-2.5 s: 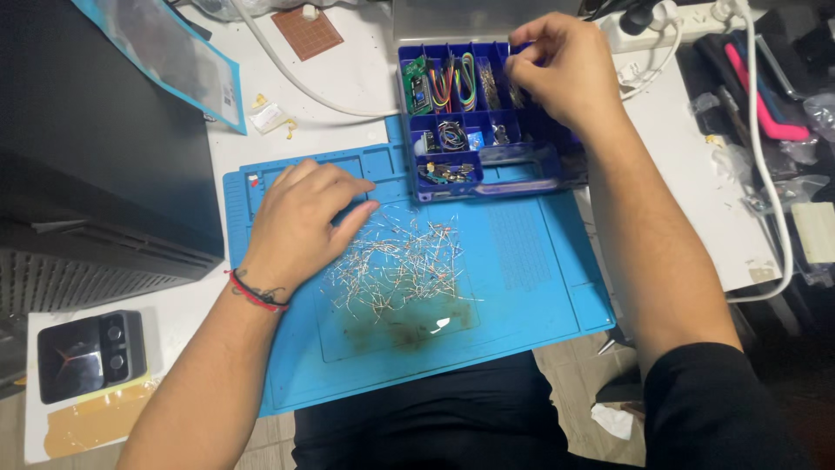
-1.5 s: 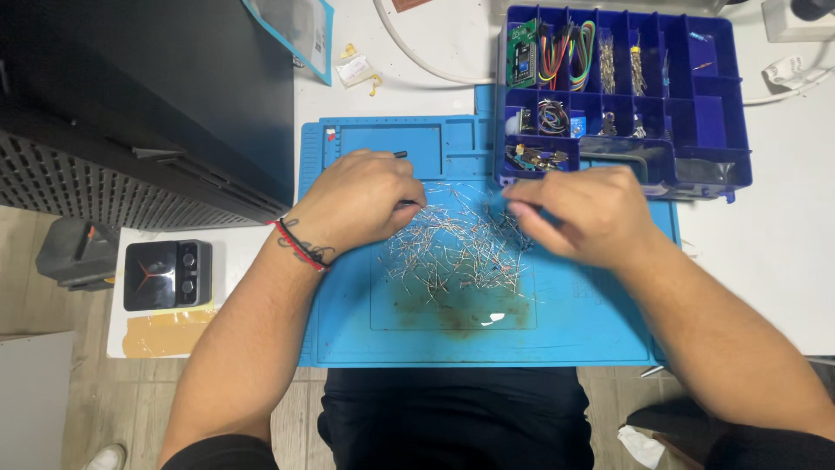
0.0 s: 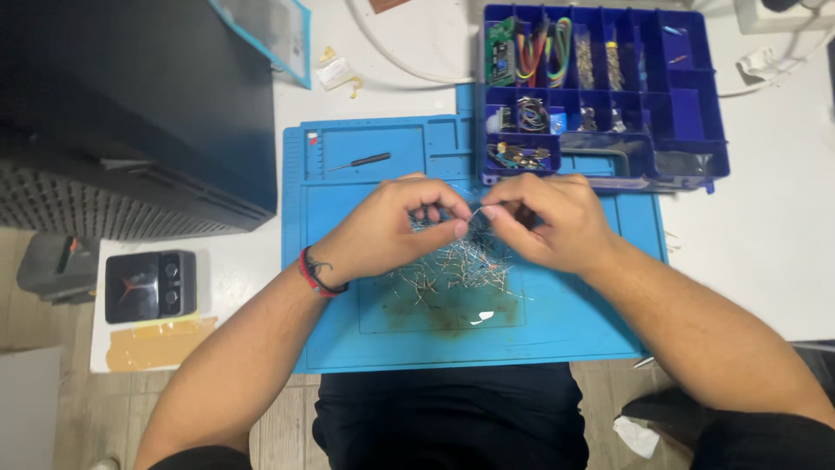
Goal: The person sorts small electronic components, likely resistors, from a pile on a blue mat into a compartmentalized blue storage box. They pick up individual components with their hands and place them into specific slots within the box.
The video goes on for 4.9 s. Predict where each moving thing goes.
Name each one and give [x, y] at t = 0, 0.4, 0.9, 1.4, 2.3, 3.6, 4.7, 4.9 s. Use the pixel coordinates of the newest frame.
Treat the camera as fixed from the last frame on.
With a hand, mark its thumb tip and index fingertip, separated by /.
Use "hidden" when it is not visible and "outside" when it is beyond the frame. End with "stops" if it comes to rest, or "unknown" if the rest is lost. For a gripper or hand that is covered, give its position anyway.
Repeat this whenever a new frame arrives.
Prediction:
small resistor with wire leads: [475, 211] [482, 211] [479, 218] [477, 225] [583, 84] hidden hidden hidden
left hand: [462, 229]/[468, 221] [465, 236]/[472, 219] [470, 226]/[477, 224] [469, 228]/[472, 219] [457, 200]/[462, 175] [446, 231]/[444, 231] [458, 210]/[460, 212] [453, 206]/[453, 208]
right hand: [487, 206]/[486, 203] [494, 201]/[497, 202] [490, 204]/[479, 213] [478, 233]/[481, 181] [562, 106]/[618, 30] [490, 219]/[489, 212] [461, 244]/[475, 205] [458, 231]/[466, 209]

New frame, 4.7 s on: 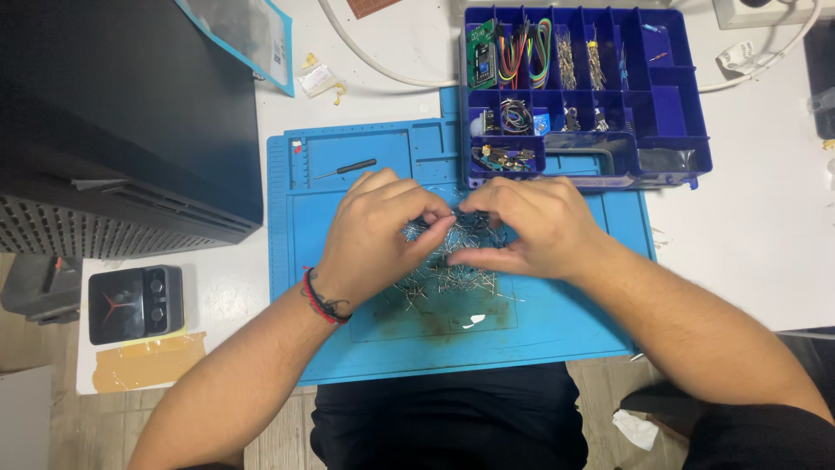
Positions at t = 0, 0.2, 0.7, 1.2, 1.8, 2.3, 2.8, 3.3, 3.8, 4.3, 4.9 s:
left hand: [446, 215]/[447, 217] [441, 211]/[440, 213] [442, 205]/[445, 210] [445, 209]/[452, 209] [462, 224]/[464, 225] [460, 224]/[454, 220] [464, 233]/[457, 229] [463, 234]/[462, 215] [464, 237]/[467, 201] [459, 223]/[459, 218] [451, 213]/[455, 213]
right hand: [450, 249]/[462, 210] [446, 236]/[453, 214] [455, 211]/[456, 209] [462, 215]/[463, 208] [468, 221]/[468, 214] [469, 219]/[468, 214] [473, 224]/[477, 222] [475, 220]/[481, 220] [474, 213]/[474, 216] stops

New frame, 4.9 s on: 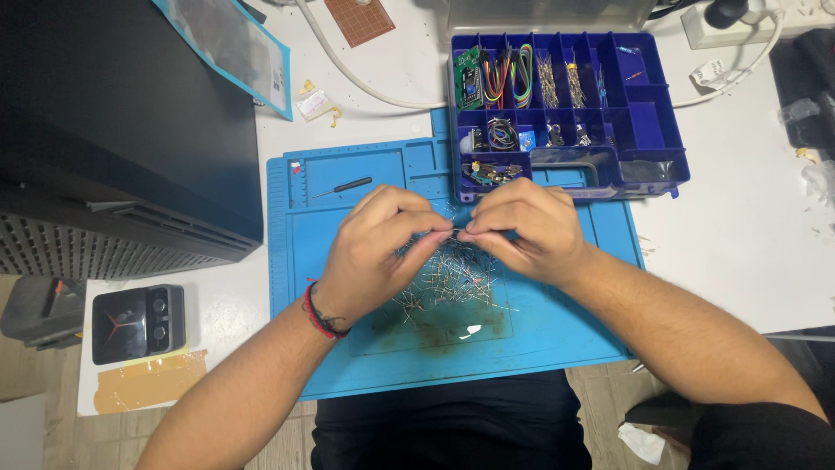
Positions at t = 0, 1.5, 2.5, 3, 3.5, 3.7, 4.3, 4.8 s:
small resistor with wire leads: [455, 231] [453, 225] [459, 189] hidden hidden hidden hidden hidden
left hand: [444, 228]/[448, 227] [444, 225]/[451, 226] [445, 222]/[449, 188] [445, 229]/[449, 222] [441, 265]/[436, 243] [439, 250]/[430, 252] [452, 239]/[452, 225] [446, 229]/[451, 226]
right hand: [462, 225]/[468, 229] [460, 223]/[457, 222] [456, 228]/[460, 170] [562, 90]/[582, 20] [565, 100]/[583, 37] [521, 156]/[508, 130] [459, 232]/[461, 232] [467, 220]/[462, 225]

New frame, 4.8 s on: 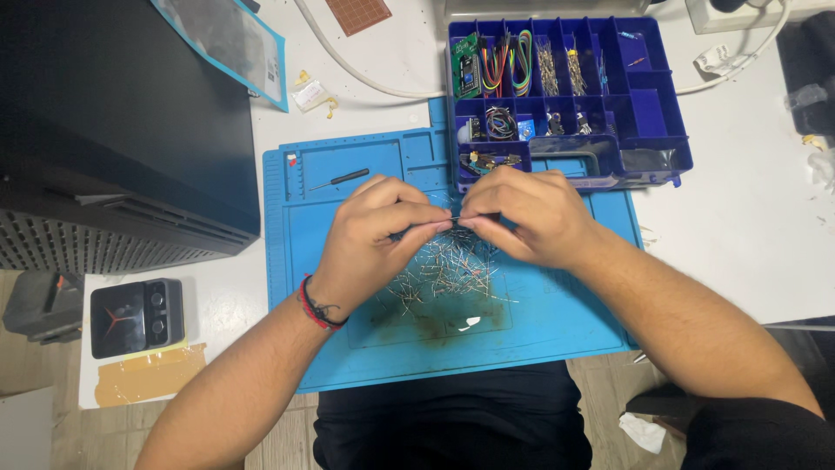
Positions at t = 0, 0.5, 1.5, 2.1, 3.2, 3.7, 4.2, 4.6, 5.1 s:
small resistor with wire leads: [455, 219] [453, 223] [453, 222] [457, 227] [456, 221] [455, 218] [581, 63] hidden hidden
left hand: [443, 220]/[448, 217] [447, 223]/[450, 218] [444, 220]/[447, 217] [452, 228]/[452, 231] [447, 222]/[448, 222] [448, 221]/[455, 220] [437, 207]/[441, 204] [449, 252]/[456, 224] [444, 250]/[444, 236]
right hand: [464, 211]/[460, 215] [460, 215]/[453, 217] [457, 220]/[458, 219] [455, 222]/[461, 222] [464, 216]/[464, 219] [460, 212]/[460, 216] [590, 67]/[587, 57] [591, 72]/[598, 65] [608, 76]/[593, 53]

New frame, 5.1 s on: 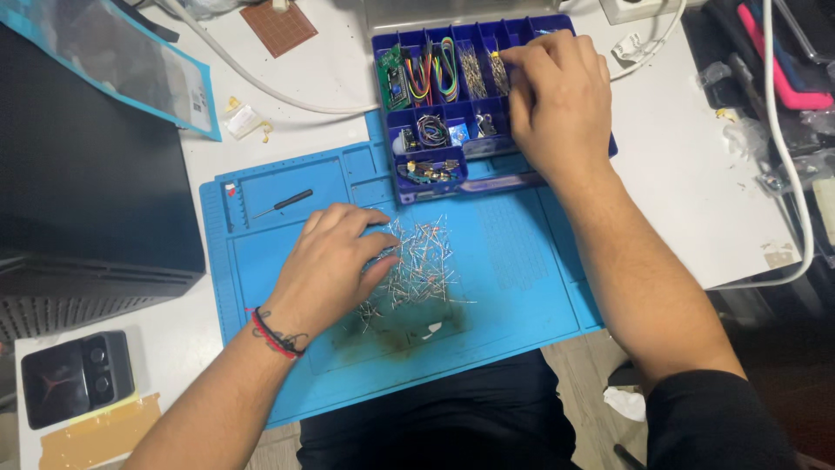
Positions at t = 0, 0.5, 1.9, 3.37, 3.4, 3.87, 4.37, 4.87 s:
left hand: [395, 262]/[394, 248] [397, 267]/[393, 249] [398, 268]/[392, 247] [396, 269]/[393, 246] [396, 270]/[392, 246] [390, 261]/[387, 255] [383, 236]/[376, 241] [372, 221]/[373, 226]
right hand: [524, 76]/[506, 56] [481, 100]/[467, 56] [484, 82]/[473, 65] [491, 38]/[491, 20] [497, 26]/[498, 8] [540, 40]/[538, 19] [536, 24]/[544, 3] [399, 245]/[396, 212]

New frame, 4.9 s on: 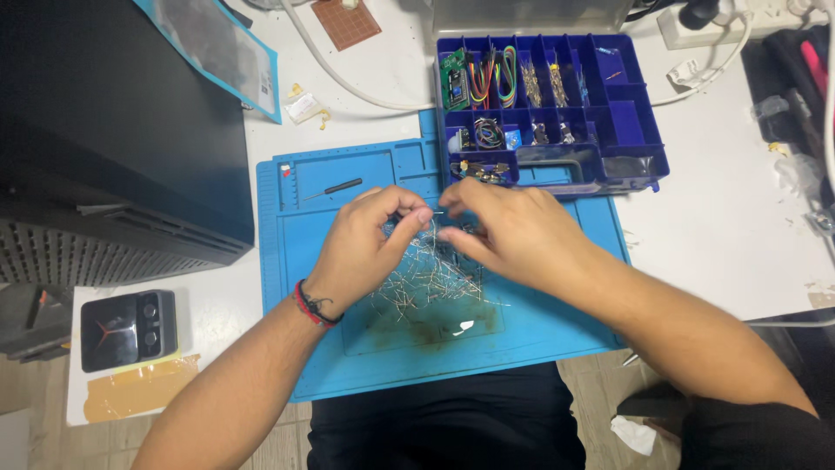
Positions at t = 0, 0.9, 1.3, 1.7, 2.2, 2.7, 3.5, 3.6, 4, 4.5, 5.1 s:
left hand: [425, 210]/[425, 215] [433, 217]/[438, 213] [433, 221]/[444, 216] [430, 225]/[441, 222] [430, 232]/[439, 230] [430, 227]/[439, 226] [425, 226]/[445, 216] [425, 227]/[444, 218] [437, 229]/[443, 209] [435, 225]/[442, 220] [434, 227]/[441, 220]
right hand: [449, 236]/[449, 204] [452, 217]/[453, 214] [442, 219]/[443, 213] [444, 219]/[441, 222] [446, 222]/[444, 226] [452, 214]/[450, 220] [447, 215]/[444, 212] [446, 215]/[444, 216] [458, 209]/[457, 217] [447, 220]/[447, 217] [446, 218]/[448, 218]

